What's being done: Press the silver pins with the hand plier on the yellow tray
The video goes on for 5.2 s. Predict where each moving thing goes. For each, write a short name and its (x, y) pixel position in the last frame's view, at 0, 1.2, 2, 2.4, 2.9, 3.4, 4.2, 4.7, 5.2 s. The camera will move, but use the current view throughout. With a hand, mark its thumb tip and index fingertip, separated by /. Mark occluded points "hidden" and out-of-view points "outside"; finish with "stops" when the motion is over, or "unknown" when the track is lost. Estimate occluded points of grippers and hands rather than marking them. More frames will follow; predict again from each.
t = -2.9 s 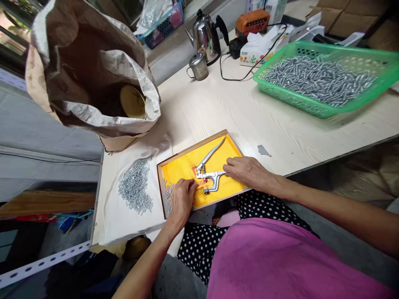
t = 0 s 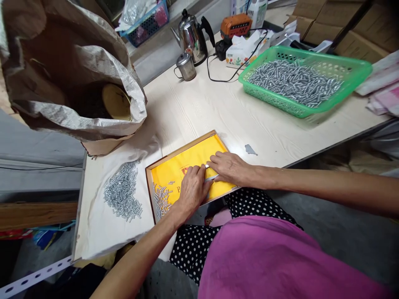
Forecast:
silver hand plier: (208, 174) (197, 183) (197, 183) (196, 185) (196, 183) stops
small silver pin: hidden hidden hidden hidden hidden (159, 172) (193, 193) stops
left hand: (211, 180)/(209, 172) (184, 195)/(183, 199) (185, 203)/(178, 184) (158, 184)/(157, 172) (133, 173)/(137, 176) (158, 173)/(159, 174) (195, 190)/(192, 196) stops
right hand: (214, 178)/(213, 169) (211, 179)/(215, 181) (207, 182)/(213, 182) (207, 184)/(213, 183) (208, 183)/(213, 184) (210, 180)/(212, 182) (210, 180)/(212, 181) (211, 180)/(212, 181) (212, 184)/(201, 159)

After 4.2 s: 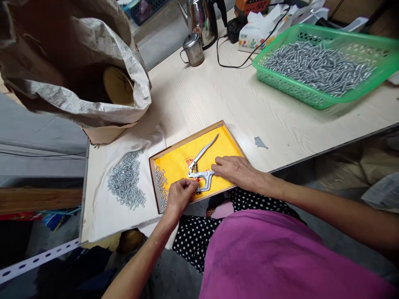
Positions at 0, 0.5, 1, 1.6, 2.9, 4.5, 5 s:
silver hand plier: (201, 173) (201, 173) (202, 174) (209, 171) (200, 177) (203, 179) (203, 177)
left hand: (200, 182)/(196, 188) (202, 184)/(196, 190) (202, 183)/(197, 189) (213, 176)/(208, 155) (197, 189)/(194, 194) (170, 182)/(171, 182) (135, 172)/(137, 175)
right hand: (216, 172)/(217, 173) (216, 173)/(217, 173) (218, 176)/(206, 150) (217, 176)/(212, 158) (217, 176)/(218, 177) (222, 176)/(220, 176) (219, 179)/(220, 178)

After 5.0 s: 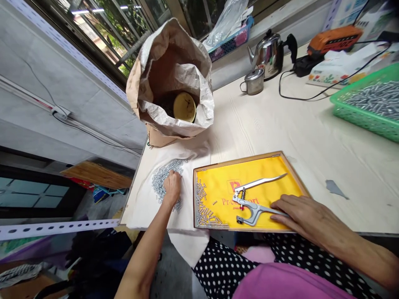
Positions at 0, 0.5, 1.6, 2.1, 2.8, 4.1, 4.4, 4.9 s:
silver hand plier: (251, 204) (248, 200) (248, 197) (249, 198) (249, 199) (263, 196) (251, 200) (249, 202)
left hand: (179, 176)/(178, 179) (178, 172)/(179, 173) (255, 210)/(244, 218) (254, 214)/(244, 218) (258, 213)/(245, 219) (270, 199)/(264, 185) (243, 210)/(250, 208) (242, 225)/(242, 221)
right hand: (273, 214)/(272, 212) (270, 200)/(273, 205) (270, 195)/(268, 199) (271, 196)/(269, 200) (266, 196)/(253, 172) (276, 200)/(270, 188) (276, 206)/(270, 196) (270, 201)/(271, 202)

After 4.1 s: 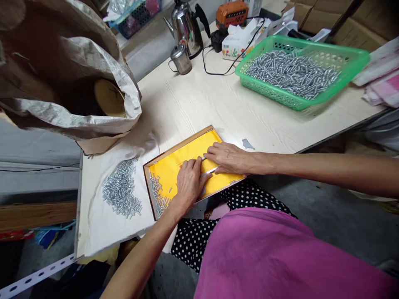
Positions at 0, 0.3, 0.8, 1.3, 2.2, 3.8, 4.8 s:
silver hand plier: (204, 169) (196, 177) stops
left hand: (209, 171)/(203, 160) (189, 189)/(195, 184) (192, 201)/(193, 198) (131, 175)/(133, 178) (192, 185)/(191, 191) (198, 188)/(195, 196) (196, 188)/(194, 193)
right hand: (213, 170)/(208, 161) (214, 175)/(210, 168) (210, 172)/(212, 172) (210, 172)/(211, 172) (210, 169)/(213, 170) (194, 153)/(195, 154) (210, 173)/(199, 159)

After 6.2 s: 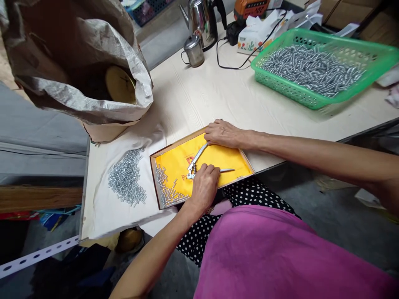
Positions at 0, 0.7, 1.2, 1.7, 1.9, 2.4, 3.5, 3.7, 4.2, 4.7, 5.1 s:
silver hand plier: (198, 165) (192, 160) (205, 161) (203, 170) (204, 171) (203, 167) stops
small silver pin: hidden hidden hidden hidden hidden (152, 154) (198, 177) stops
left hand: (219, 174)/(221, 174) (174, 180)/(176, 182) (177, 179)/(178, 179) (137, 161)/(141, 161) (138, 158)/(141, 160) (153, 156)/(153, 158) (203, 174)/(196, 180) (202, 175)/(196, 181) (203, 174)/(194, 182) (203, 176)/(198, 184) (204, 176)/(198, 184)
right hand: (208, 141)/(211, 141) (206, 162)/(210, 163) (221, 167)/(225, 169) (218, 174)/(224, 175) (217, 173)/(224, 175) (220, 167)/(219, 170) (215, 162)/(213, 164) (215, 162)/(214, 163) (216, 162)/(215, 165) (215, 164)/(207, 150) (215, 161)/(201, 143)

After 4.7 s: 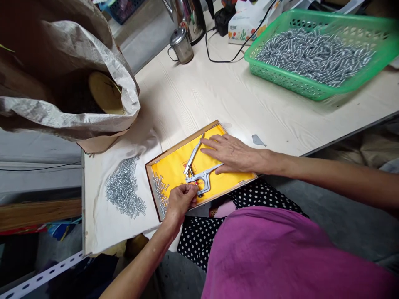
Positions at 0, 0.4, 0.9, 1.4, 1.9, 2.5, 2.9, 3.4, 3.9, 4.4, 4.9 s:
silver hand plier: (199, 174) (199, 175) (199, 176) (208, 170) (213, 168) (195, 168) (198, 179) (198, 180) (197, 180) (197, 178) (198, 177)
left hand: (202, 185)/(197, 193) (202, 185)/(197, 193) (201, 185)/(196, 195) (213, 171)/(206, 154) (215, 171)/(211, 167) (214, 180)/(215, 175) (193, 194)/(198, 190) (190, 200)/(192, 195) (129, 176)/(130, 176) (132, 171)/(134, 172) (195, 262)/(199, 258)
right hand: (213, 170)/(204, 156) (213, 166)/(197, 149) (213, 168)/(206, 152) (217, 171)/(212, 157) (217, 165)/(219, 166) (205, 146)/(207, 145) (213, 181)/(215, 176) (209, 181)/(215, 178) (208, 181)/(214, 177) (207, 178)/(214, 174) (210, 181)/(216, 173)

